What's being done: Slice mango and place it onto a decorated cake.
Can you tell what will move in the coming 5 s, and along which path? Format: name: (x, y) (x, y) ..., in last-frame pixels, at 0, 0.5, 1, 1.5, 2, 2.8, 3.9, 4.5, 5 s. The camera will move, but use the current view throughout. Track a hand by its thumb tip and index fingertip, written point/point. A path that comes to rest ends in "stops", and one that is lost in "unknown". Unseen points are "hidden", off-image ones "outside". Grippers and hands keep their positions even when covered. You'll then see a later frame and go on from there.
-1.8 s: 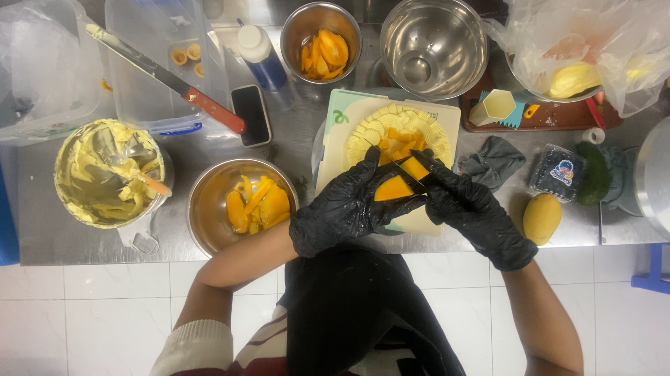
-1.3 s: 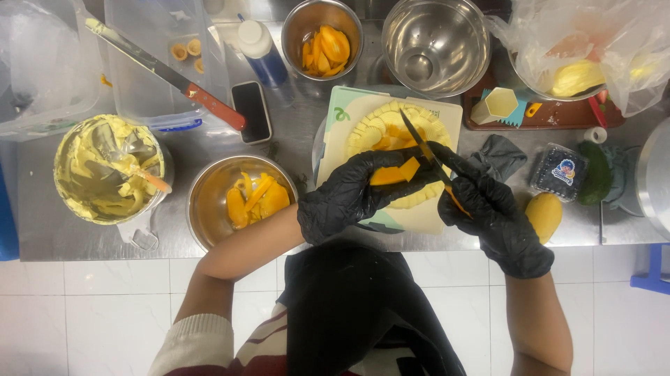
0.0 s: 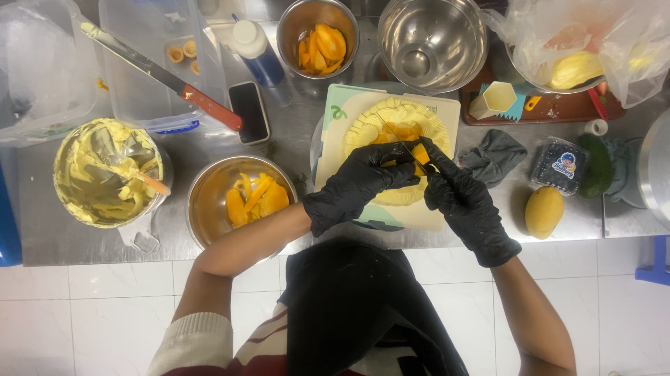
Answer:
small knife with orange handle: (427, 173) (441, 160) (423, 182) (413, 169) (433, 171) (415, 163) (413, 147) (416, 151) (414, 159)
broad mango slice: (403, 167) (377, 144) (405, 157) (408, 172) (392, 180) (390, 174) (382, 165) (384, 153) (393, 148)
left hand: (409, 168)/(418, 156) (398, 151)/(406, 129) (395, 161)/(424, 127) (397, 146)/(425, 141) (403, 158)/(421, 162) (397, 148)/(414, 132) (391, 151)/(404, 120) (391, 137)/(404, 111) (389, 140)/(410, 97)
right hand: (432, 182)/(429, 146) (453, 174)/(438, 155) (430, 198)/(428, 161) (424, 194)/(427, 157) (450, 185)/(426, 159) (423, 185)/(425, 149) (428, 157)/(410, 149) (428, 167)/(414, 149) (426, 172)/(413, 149)

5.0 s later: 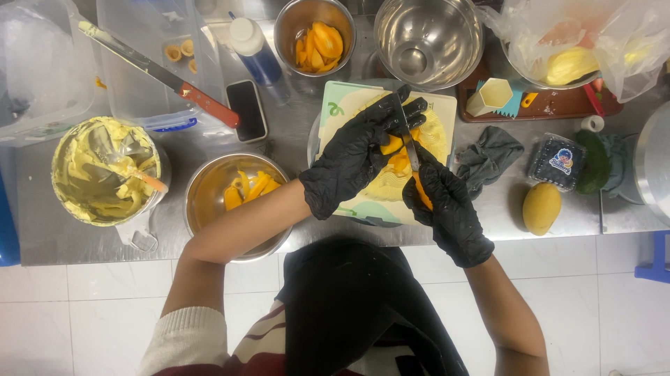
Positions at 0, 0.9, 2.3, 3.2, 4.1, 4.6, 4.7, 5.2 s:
small knife with orange handle: (412, 157) (409, 145) (381, 205) (413, 172) (414, 191) (404, 169) (405, 165) (406, 171)
long mango slice: hidden hidden (332, 204) (394, 178) (395, 178) (378, 169) (375, 168) (358, 157)
left hand: (388, 137)/(409, 94) (336, 108)/(344, 66) (319, 215)/(342, 199) (395, 186)/(401, 174) (397, 191)/(405, 177) (375, 177)/(381, 169) (372, 176)/(380, 165) (354, 160)/(365, 148)
right hand: (424, 169)/(411, 147) (417, 161)/(410, 135) (401, 231)/(388, 194) (430, 196)/(420, 165) (421, 206)/(415, 169) (422, 191)/(412, 167) (427, 189)/(416, 164) (424, 190)/(412, 181)

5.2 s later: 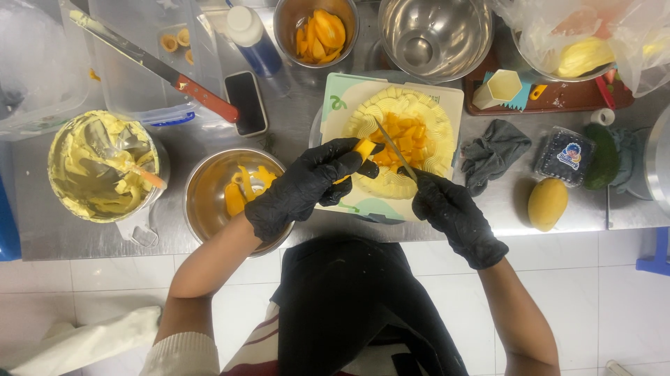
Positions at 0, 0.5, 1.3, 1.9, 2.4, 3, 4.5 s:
small knife with orange handle: (408, 168) (426, 182) (433, 156) (428, 169) (411, 160) (443, 123) (422, 126)
long mango slice: (359, 155) (391, 160) (411, 158) (393, 154) (411, 158) (366, 144) (359, 145)
left hand: (355, 158)/(366, 145) (384, 169)/(394, 155) (407, 160)/(421, 155) (385, 155)/(400, 146) (410, 169)/(419, 164) (359, 147)/(377, 116) (350, 145)/(366, 115)
right hand: (427, 188)/(415, 177) (437, 191)/(425, 155) (450, 175)/(441, 146) (447, 183)/(434, 145) (429, 183)/(423, 142) (450, 140)/(447, 104) (431, 145)/(425, 108)

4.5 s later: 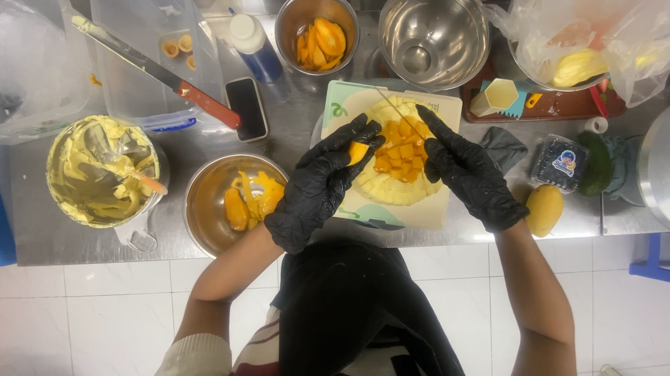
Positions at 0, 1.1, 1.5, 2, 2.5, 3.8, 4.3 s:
small knife with orange handle: (419, 134) (390, 163) (418, 143) (412, 143) (405, 131) (412, 125) (402, 176)
long mango slice: (357, 153) (398, 163) hidden hidden hidden hidden hidden
left hand: (348, 152)/(364, 123) (383, 170)/(391, 165) (389, 153)/(390, 120) (382, 149)/(383, 116) (324, 133)/(314, 100) (271, 217)/(264, 203) (274, 206)/(274, 196)
right hand: (427, 153)/(422, 116) (410, 188)/(404, 148) (434, 159)/(415, 138) (429, 153)/(415, 138) (417, 136)/(401, 117) (407, 158)/(424, 112) (397, 200)/(406, 154)

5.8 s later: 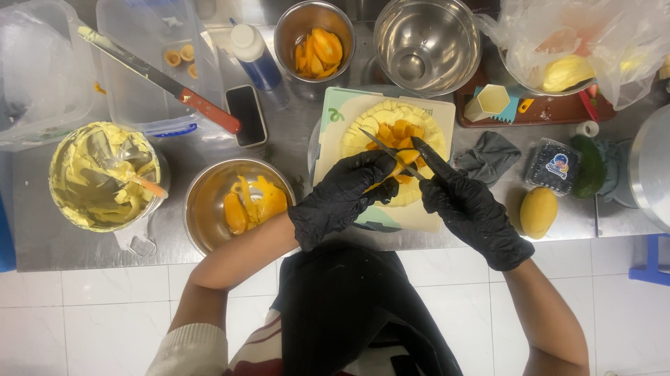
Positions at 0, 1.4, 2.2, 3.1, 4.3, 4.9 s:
small knife with orange handle: (408, 168) (391, 171) (389, 147) (387, 175) (396, 174) (456, 147)
thin mango slice: (392, 170) (382, 171) (310, 161) (375, 182) (402, 170) hidden
left hand: (386, 161)/(398, 166) (373, 165)/(388, 158) (307, 153)/(320, 125) (372, 176)/(387, 147) (398, 179)/(406, 156) (394, 156)/(410, 114)
right hand: (425, 193)/(421, 148) (407, 191)/(399, 151) (401, 156)/(386, 138) (405, 196)/(401, 157) (412, 201)/(414, 160) (465, 157)/(445, 137)

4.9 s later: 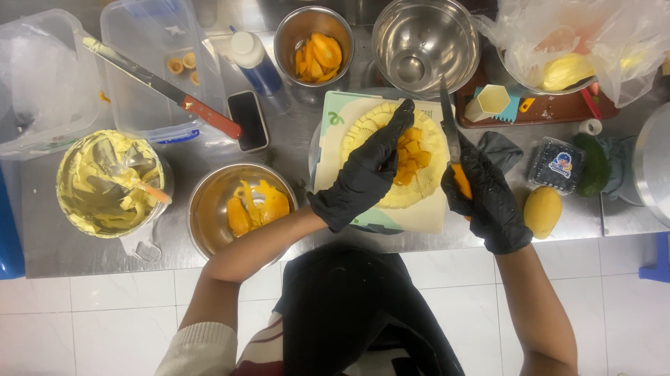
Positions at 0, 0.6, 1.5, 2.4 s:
small knife with orange handle: (453, 146) (450, 140) (504, 130) (466, 195)
left hand: (392, 156)/(407, 114) (382, 166)/(402, 139) (384, 145)/(405, 110) (278, 213)/(262, 194)
right hand: (462, 156)/(443, 136) (436, 170)/(443, 133) (478, 169)/(484, 137) (459, 188)/(459, 189)

